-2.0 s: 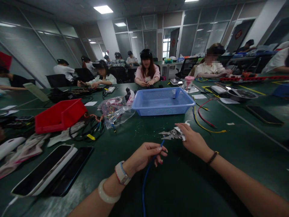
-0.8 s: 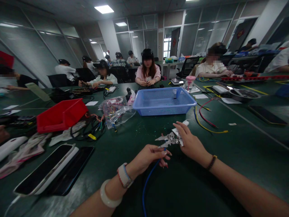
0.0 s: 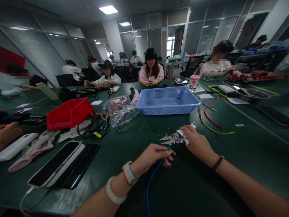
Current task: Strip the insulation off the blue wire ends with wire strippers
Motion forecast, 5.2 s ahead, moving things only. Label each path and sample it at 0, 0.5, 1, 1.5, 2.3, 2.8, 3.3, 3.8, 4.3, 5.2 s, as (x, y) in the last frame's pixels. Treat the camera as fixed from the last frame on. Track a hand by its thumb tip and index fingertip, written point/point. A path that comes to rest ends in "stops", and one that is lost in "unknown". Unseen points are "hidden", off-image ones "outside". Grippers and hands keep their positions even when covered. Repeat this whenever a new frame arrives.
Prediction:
blue wire with ring terminal: (150, 181) (152, 180) (126, 168) (123, 171) (136, 155) (125, 154) (127, 151) (127, 151) (126, 152) (132, 154)
wire strippers with white-wrapped handles: (182, 137) (187, 135) (188, 133) (187, 134) (190, 108) (191, 92) (191, 144) (188, 119) (149, 149) (187, 130)
left hand: (173, 153)/(176, 155) (173, 152)/(177, 154) (115, 147)/(119, 147) (113, 146)/(116, 149) (138, 126)/(138, 131) (132, 123)/(133, 126) (130, 122)/(131, 125) (128, 122)/(129, 125) (128, 121)/(130, 125) (135, 124)/(136, 127)
right hand: (187, 138)/(180, 130) (188, 135)/(185, 132) stops

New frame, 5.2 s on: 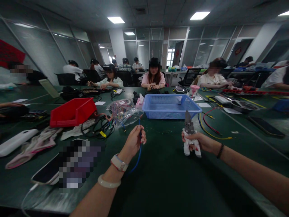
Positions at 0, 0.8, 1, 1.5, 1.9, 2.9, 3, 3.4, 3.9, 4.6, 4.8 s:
blue wire with ring terminal: (140, 153) (146, 156) (147, 157) (151, 157) (161, 161) (168, 165) (168, 166) (168, 165) (165, 166) (170, 167) (169, 167)
wire strippers with white-wrapped handles: (190, 133) (186, 128) (191, 132) (194, 141) (197, 139) (192, 137) (191, 138) (190, 137) (191, 136) (190, 142) (190, 141)
left hand: (143, 125)/(143, 128) (150, 131)/(151, 136) (152, 132)/(153, 137) (157, 137)/(159, 141) (169, 137)/(168, 142) (171, 137)/(172, 142) (172, 137)/(173, 143) (172, 138)/(174, 144) (172, 139)/(172, 145) (175, 140)/(177, 147) (174, 139)/(177, 146)
right hand: (185, 136)/(182, 135) (180, 128)/(179, 127) (185, 133)/(183, 131) (186, 142)/(182, 140) (190, 140)/(185, 138) (197, 141)/(191, 131) (197, 141)/(190, 131) (194, 141)/(190, 130) (197, 139)/(192, 129) (190, 142)/(188, 140) (189, 142)/(188, 142)

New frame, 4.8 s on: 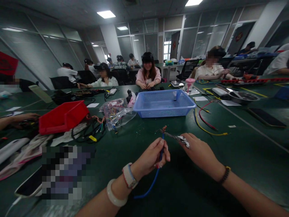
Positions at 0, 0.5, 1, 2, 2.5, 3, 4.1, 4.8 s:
blue wire with ring terminal: (158, 171) (157, 176) (154, 165) (149, 161) (145, 161) (145, 161) (140, 154) (140, 154)
wire strippers with white-wrapped handles: (183, 140) (182, 137) (181, 141) (176, 139) (179, 149) (176, 152) (177, 145) (176, 134)
left hand: (164, 140)/(167, 148) (165, 141)/(167, 148) (165, 138)/(166, 145) (158, 135)/(162, 143) (156, 138)/(160, 143) (156, 137)/(159, 143) (150, 132)/(152, 136) (156, 140)/(159, 147)
right hand: (181, 141)/(181, 141) (186, 140)/(183, 135) (175, 144)/(177, 150) (171, 140)/(173, 146) (170, 151)/(174, 159) (169, 153)/(171, 162) (174, 151)/(168, 149) (182, 138)/(172, 127)

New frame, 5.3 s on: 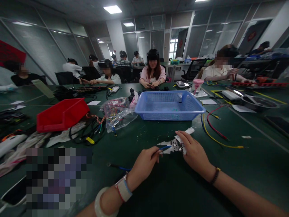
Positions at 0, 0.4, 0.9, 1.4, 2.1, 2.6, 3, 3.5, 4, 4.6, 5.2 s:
right hand: (188, 148)/(176, 133) (186, 145)/(178, 134) (185, 142)/(178, 136) (183, 142)/(175, 134) (183, 144)/(176, 139) (183, 144)/(178, 142) (184, 143)/(178, 135) (186, 144)/(177, 136) (186, 143)/(176, 130) (186, 141)/(179, 136) (187, 140)/(177, 132)

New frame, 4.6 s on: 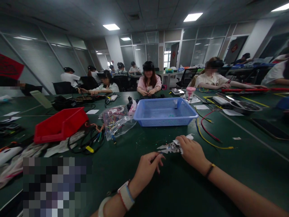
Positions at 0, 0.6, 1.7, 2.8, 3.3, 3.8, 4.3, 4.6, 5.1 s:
blue wire with ring terminal: (142, 172) (143, 172) (143, 171) (144, 170) (142, 166) (147, 172) (149, 178) stops
wire strippers with white-wrapped handles: (177, 145) (178, 144) (179, 144) (196, 107) (193, 122) (184, 144) (183, 147) stops
left hand: (162, 155)/(164, 159) (162, 155)/(165, 162) (162, 155)/(166, 161) (162, 155)/(167, 160) (160, 152)/(164, 157) (162, 152)/(165, 162) (164, 157)/(166, 167) (164, 157)/(166, 166) (162, 155)/(164, 164)
right hand: (183, 145)/(177, 140) (184, 144)/(174, 137) (184, 144)/(177, 139) (200, 103)/(197, 104) (198, 125)/(192, 118) (190, 147)/(182, 138) (192, 150)/(183, 140) stops

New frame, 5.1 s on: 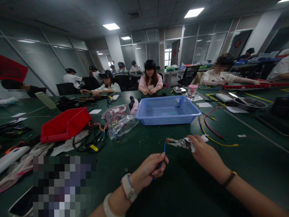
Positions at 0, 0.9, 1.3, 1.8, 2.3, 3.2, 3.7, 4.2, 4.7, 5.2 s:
blue wire with ring terminal: (152, 175) (147, 167) (149, 170) (150, 169) (151, 167) (150, 159) (148, 154) (149, 162) (146, 161) (151, 162)
wire strippers with white-wrapped handles: (188, 144) (189, 145) (188, 146) (191, 154) (192, 167) (186, 165) (196, 143) (196, 144) (194, 149) (192, 144)
left hand: (166, 154)/(168, 162) (165, 155)/(167, 158) (167, 156)/(170, 166) (167, 158)/(170, 168) (167, 158)/(170, 168) (162, 152)/(163, 157) (159, 149)/(160, 155) (165, 156)/(163, 167) (163, 151)/(163, 161) (167, 157)/(168, 168)
right hand: (196, 147)/(188, 139) (192, 148)/(187, 144) (193, 149)/(187, 143) (187, 158)/(192, 165) (188, 171)/(191, 184) (181, 165)/(172, 171) (190, 146)/(182, 145) (188, 144)/(183, 144) (186, 152)/(184, 150) (196, 146)/(186, 135)

